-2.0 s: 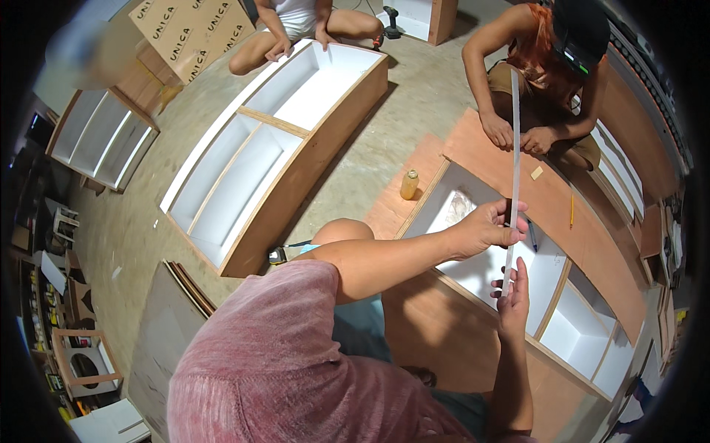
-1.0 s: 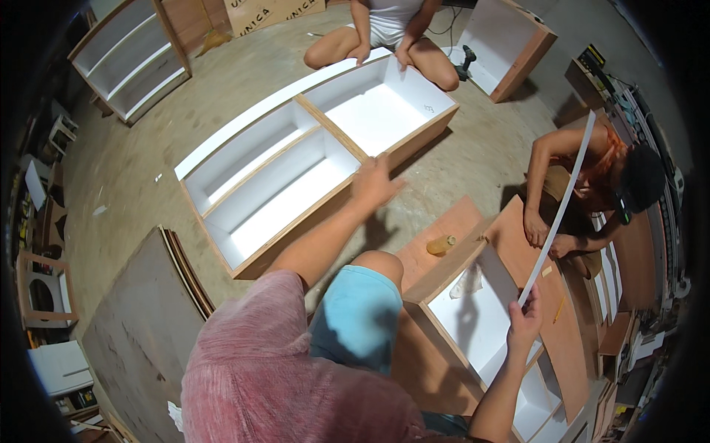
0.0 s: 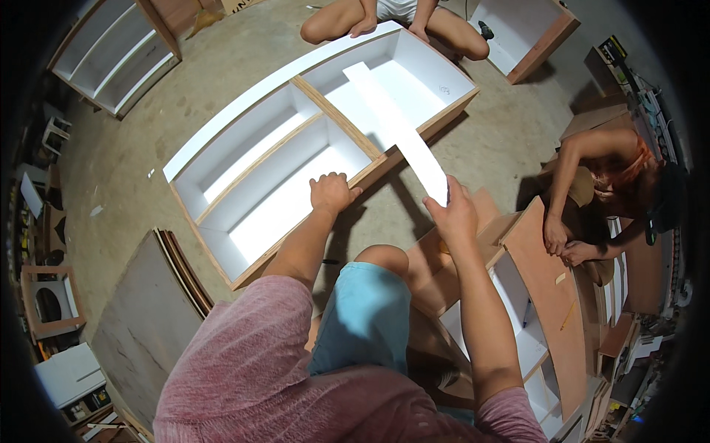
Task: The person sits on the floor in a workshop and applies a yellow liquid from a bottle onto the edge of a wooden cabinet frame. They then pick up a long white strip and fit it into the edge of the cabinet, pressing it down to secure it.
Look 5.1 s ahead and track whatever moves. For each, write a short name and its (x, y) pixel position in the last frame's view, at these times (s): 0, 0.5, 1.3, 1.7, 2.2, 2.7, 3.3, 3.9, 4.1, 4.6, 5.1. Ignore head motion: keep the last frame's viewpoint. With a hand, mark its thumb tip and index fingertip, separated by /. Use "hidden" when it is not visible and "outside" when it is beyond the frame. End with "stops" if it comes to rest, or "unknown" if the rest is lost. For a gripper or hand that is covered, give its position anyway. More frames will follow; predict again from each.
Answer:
long white laminate strip with gray back: (398, 128) (411, 134) (487, 144) (508, 138) (521, 140) (531, 136) (542, 143) (568, 156) (584, 196) (591, 203) (594, 209)
right hand: (429, 200)/(448, 177) (445, 225)/(470, 201) (481, 261)/(519, 244) (492, 266)/(531, 252) (497, 270)/(538, 260) (503, 272)/(546, 263) (503, 274)/(546, 264) (533, 303)/(511, 256) (544, 306)/(513, 267) (543, 315)/(514, 273) (543, 321)/(516, 280)

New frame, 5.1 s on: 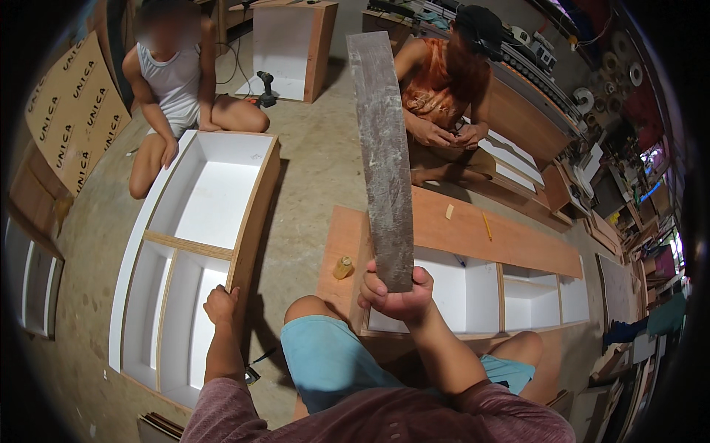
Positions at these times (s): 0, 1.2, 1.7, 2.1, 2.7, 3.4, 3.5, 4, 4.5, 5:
long white laminate strip with gray back: (386, 156) (513, 203) (574, 308) (574, 256) (501, 183) (408, 204) (407, 207) (383, 259) (465, 262) (443, 253)
left hand: (237, 290)/(223, 294) (230, 285)/(216, 284) (234, 286)/(218, 288) (238, 287)/(222, 291) (239, 286)/(225, 293) (233, 289)/(217, 295) (232, 289)/(215, 295) (265, 315)/(234, 300) outside outside
right hand: (424, 269)/(368, 264) (503, 311)/(533, 288) (501, 327)/(532, 295) (489, 332)/(502, 285) (489, 315)/(486, 267) (457, 313)/(455, 273) (452, 313)/(450, 273) (425, 337)/(425, 302) (544, 361)/(535, 301) (545, 304)/(515, 258)

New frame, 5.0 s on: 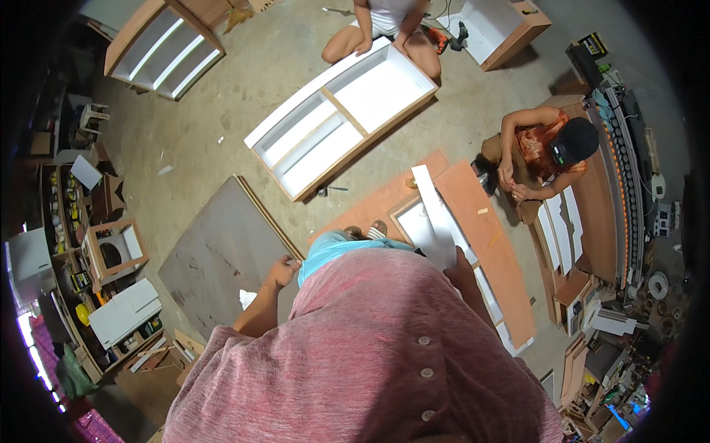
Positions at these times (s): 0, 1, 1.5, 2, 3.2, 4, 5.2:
long white laminate strip with gray back: (435, 214) (413, 152) (422, 159) (431, 164) (281, 143) (319, 116) (349, 105)
left hand: (298, 262)/(288, 259) (295, 163)/(285, 164) (296, 176)/(287, 185) (315, 207)/(307, 206) (291, 166)/(297, 158) (323, 121)/(329, 117) (260, 152)/(253, 146)
right hand: (445, 270)/(456, 245) (432, 203)/(444, 184) (436, 215)/(447, 196) (416, 220)/(419, 208) (313, 191)/(320, 176) (293, 105)/(295, 90) (335, 96)/(335, 87)

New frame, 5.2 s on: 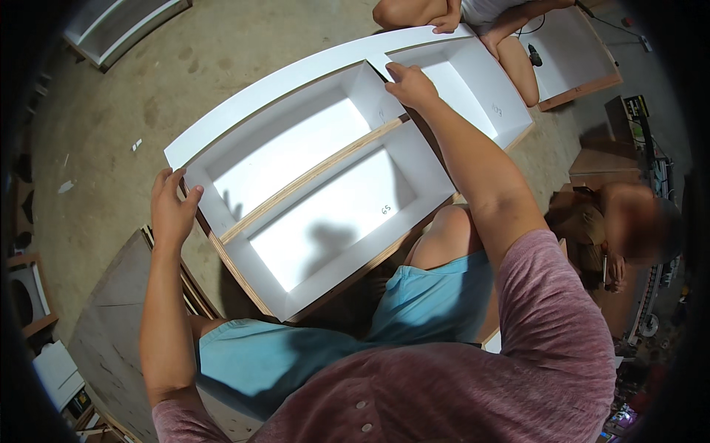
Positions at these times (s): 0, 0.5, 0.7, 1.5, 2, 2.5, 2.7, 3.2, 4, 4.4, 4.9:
left hand: (196, 188)/(181, 169) (188, 195)/(174, 179) (187, 195)/(174, 179) (190, 191)/(178, 177) (192, 192)/(178, 176) (192, 192)/(179, 176) (192, 191)/(179, 175) (193, 192)/(180, 176) (193, 193)/(180, 178) (184, 193)/(174, 178) (149, 190)/(133, 178)
right hand: (390, 86)/(390, 68) (389, 87)/(388, 68) (390, 88)/(389, 69) (385, 90)/(385, 69) (385, 92)/(386, 70) (384, 92)/(385, 71) (383, 92)/(384, 71) (384, 92)/(384, 72) (383, 95)/(383, 72) (378, 92)/(389, 64) (201, 166)/(199, 151)

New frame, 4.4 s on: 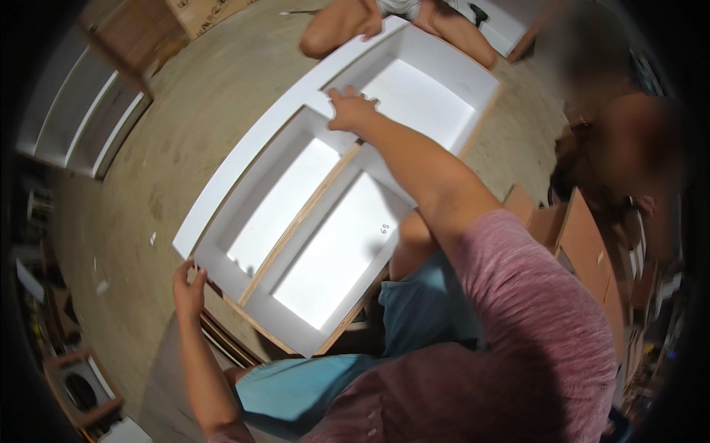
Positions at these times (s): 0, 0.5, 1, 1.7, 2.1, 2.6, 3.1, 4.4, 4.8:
long white laminate strip with gray back: (358, 135) (375, 141) (380, 138) stops
left hand: (201, 271)/(190, 261) (173, 276)/(157, 270) (166, 265)/(157, 263) (229, 297)/(254, 255) (262, 285)/(268, 255) (284, 309)/(270, 255) (289, 293)/(275, 250) stops
right hand: (333, 125)/(332, 93) (197, 254)/(192, 243) (445, 157)/(443, 149) (244, 328)/(268, 304) (273, 318)/(276, 304) (283, 305)/(282, 300) (285, 295)/(286, 293) stops

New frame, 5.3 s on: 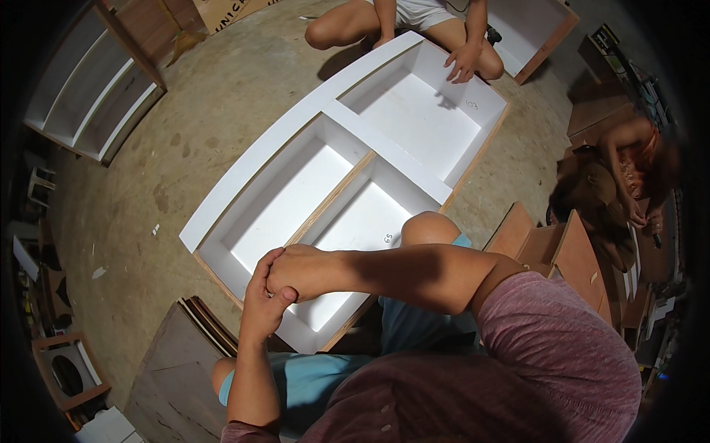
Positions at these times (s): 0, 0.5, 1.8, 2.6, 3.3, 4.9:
left hand: (295, 293)/(282, 251) (278, 258)/(259, 236) (311, 247)/(290, 237) stops
right hand: (289, 292)/(291, 290) (290, 236)/(292, 229) (341, 127)/(332, 105) (339, 126)/(339, 100) (341, 126)/(328, 109) (336, 115)/(343, 97)

